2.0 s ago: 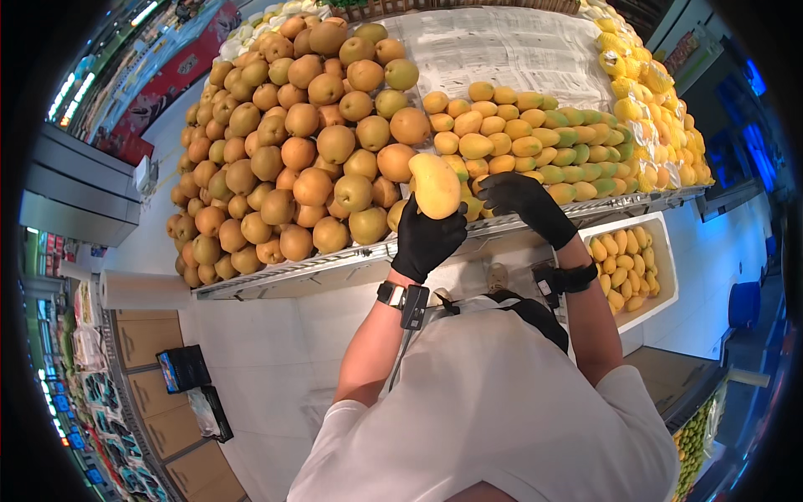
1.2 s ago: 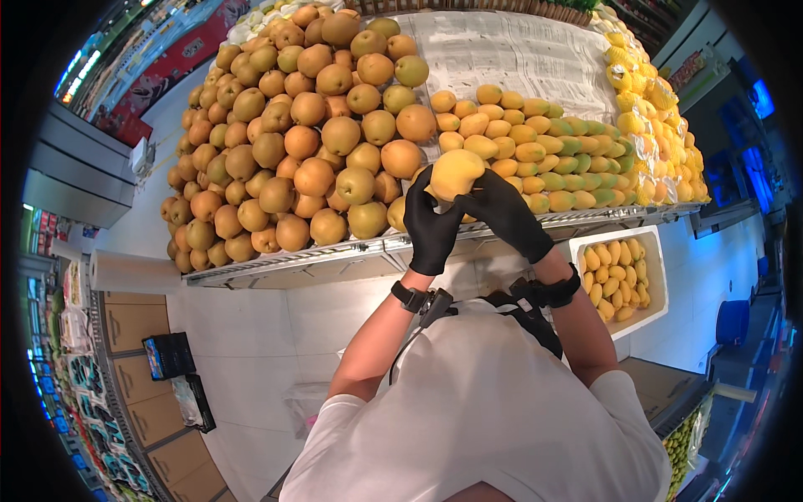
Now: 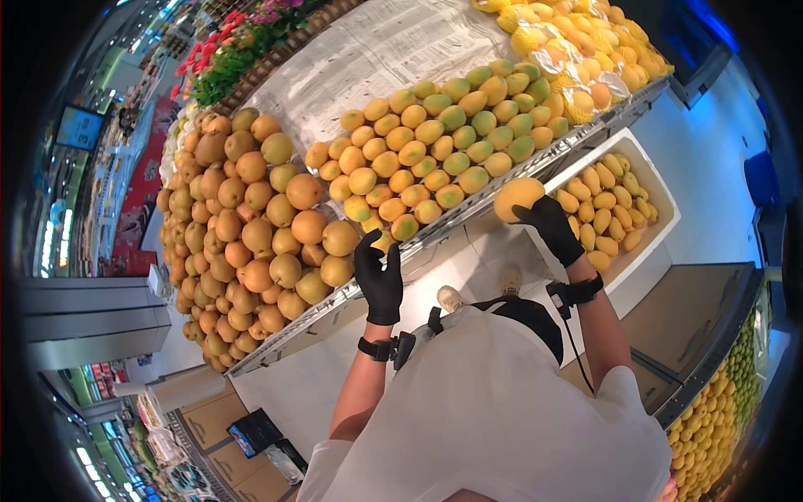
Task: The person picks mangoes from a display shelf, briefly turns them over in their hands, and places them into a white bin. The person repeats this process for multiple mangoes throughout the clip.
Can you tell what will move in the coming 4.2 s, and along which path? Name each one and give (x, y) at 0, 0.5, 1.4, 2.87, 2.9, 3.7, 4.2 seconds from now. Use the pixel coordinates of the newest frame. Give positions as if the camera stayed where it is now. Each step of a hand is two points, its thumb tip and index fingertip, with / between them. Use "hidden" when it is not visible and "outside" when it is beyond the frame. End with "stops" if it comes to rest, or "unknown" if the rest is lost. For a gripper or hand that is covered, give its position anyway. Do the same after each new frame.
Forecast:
large yellow mango: (518, 200) (579, 218) (613, 253) (618, 250) (618, 249) hidden hidden
left hand: (394, 244)/(380, 230) (443, 242)/(440, 227) (477, 239)/(479, 228) (457, 268)/(457, 259) (456, 268)/(456, 259) (456, 239)/(453, 232) (445, 238)/(441, 232)
right hand: (514, 209)/(515, 198) (578, 219)/(575, 217) (606, 257)/(608, 256) (620, 230)/(621, 233) (622, 230)/(623, 233) (606, 232)/(601, 236) (598, 224)/(594, 222)

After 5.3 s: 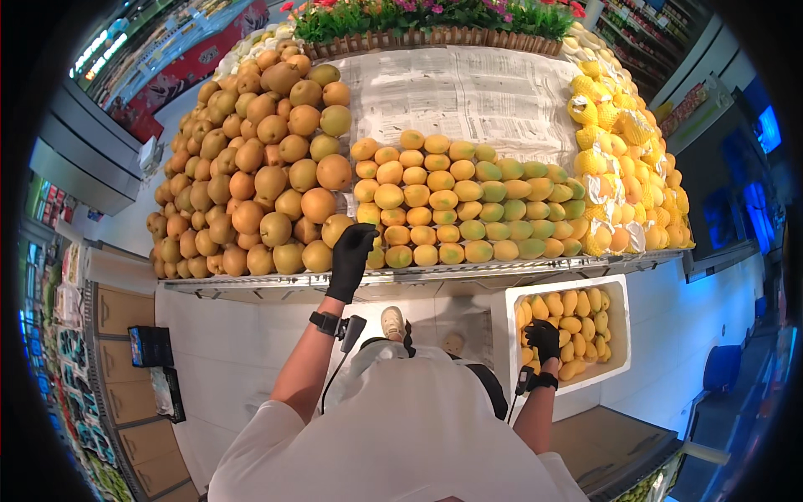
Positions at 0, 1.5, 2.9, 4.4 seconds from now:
yellow mango: (412, 141) (412, 141) (418, 125) (364, 193)
left hand: (373, 234)/(373, 227) (317, 247)/(321, 244) (307, 253)/(312, 250) (366, 215)/(355, 183)
right hand: (532, 323)/(532, 319) (457, 158)/(463, 148) (414, 123)/(423, 123) (366, 207)/(379, 173)

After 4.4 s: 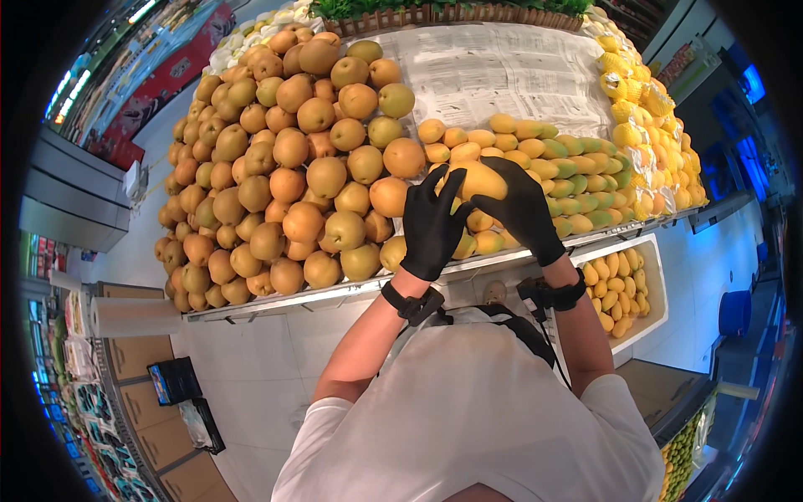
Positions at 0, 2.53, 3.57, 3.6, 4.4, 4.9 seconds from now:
yellow mango: (474, 181) (606, 217) (628, 309) (629, 311) (631, 319) (622, 309)
left hand: (469, 204)/(462, 171) (513, 258)/(518, 250) (559, 279)/(562, 267) (558, 284)/(562, 268) (555, 295)/(559, 277) (533, 308)/(536, 284)
right hand: (476, 196)/(488, 159) (616, 226)/(598, 215) (629, 311)/(627, 304) (629, 313)/(628, 306) (629, 318)/(633, 313) (620, 308)/(622, 302)

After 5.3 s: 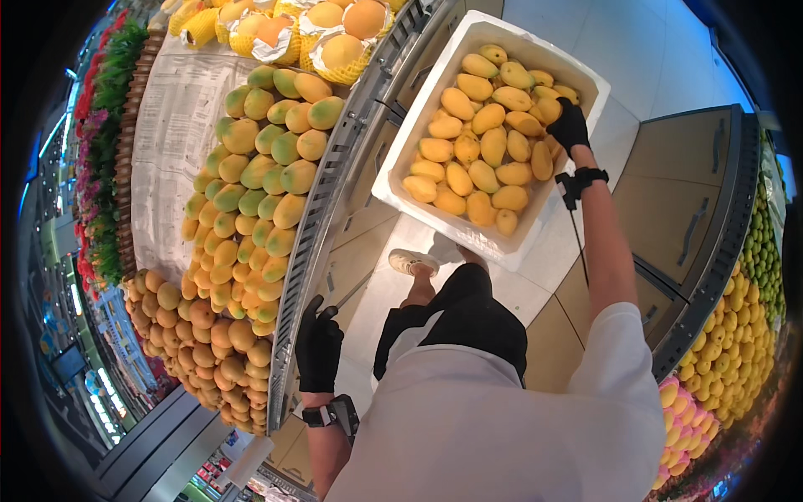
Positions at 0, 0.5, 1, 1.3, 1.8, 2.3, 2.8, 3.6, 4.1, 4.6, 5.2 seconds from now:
yellow mango: (550, 110) (566, 105) hidden hidden hidden hidden hidden hidden hidden hidden hidden
left hand: (322, 316)/(322, 296) (327, 316)/(323, 298) (331, 315)/(330, 299) (334, 315)/(330, 296) (317, 295)/(327, 279) (296, 297)/(303, 301) (287, 317)/(299, 328) (273, 339)/(276, 335) (250, 355)/(251, 353) (253, 361)/(250, 358) (249, 369)/(248, 368)
right hand: (548, 118)/(553, 97) (570, 96)/(567, 92) (570, 105)/(573, 100) (577, 96)/(574, 92) (578, 157)/(576, 148) (522, 188)/(521, 180) (504, 183)/(503, 175) (479, 182)/(477, 176) (431, 179)/(427, 173) (395, 182)/(394, 181) (333, 183)/(336, 179)

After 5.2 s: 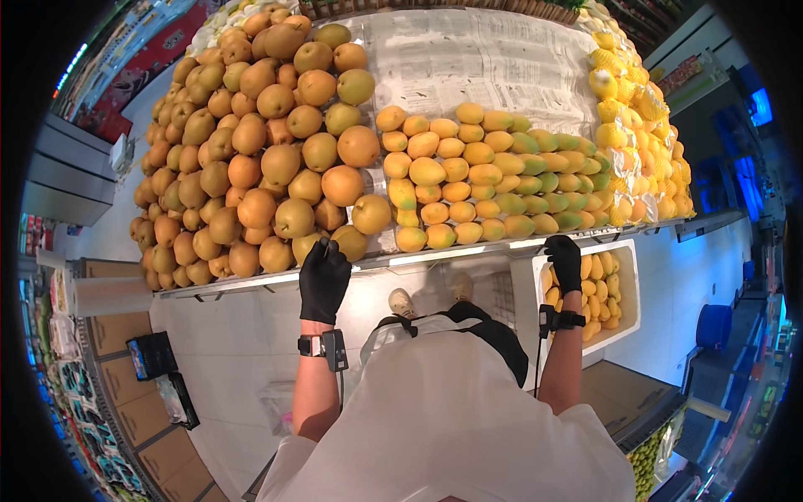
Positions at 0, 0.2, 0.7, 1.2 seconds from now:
left hand: (321, 245)/(326, 243) (321, 240)/(327, 236) (338, 233)/(345, 228) (342, 249)/(347, 246)
right hand: (550, 239)/(548, 238) (561, 208)/(559, 207) (548, 156)/(551, 146) (519, 134)/(519, 118)

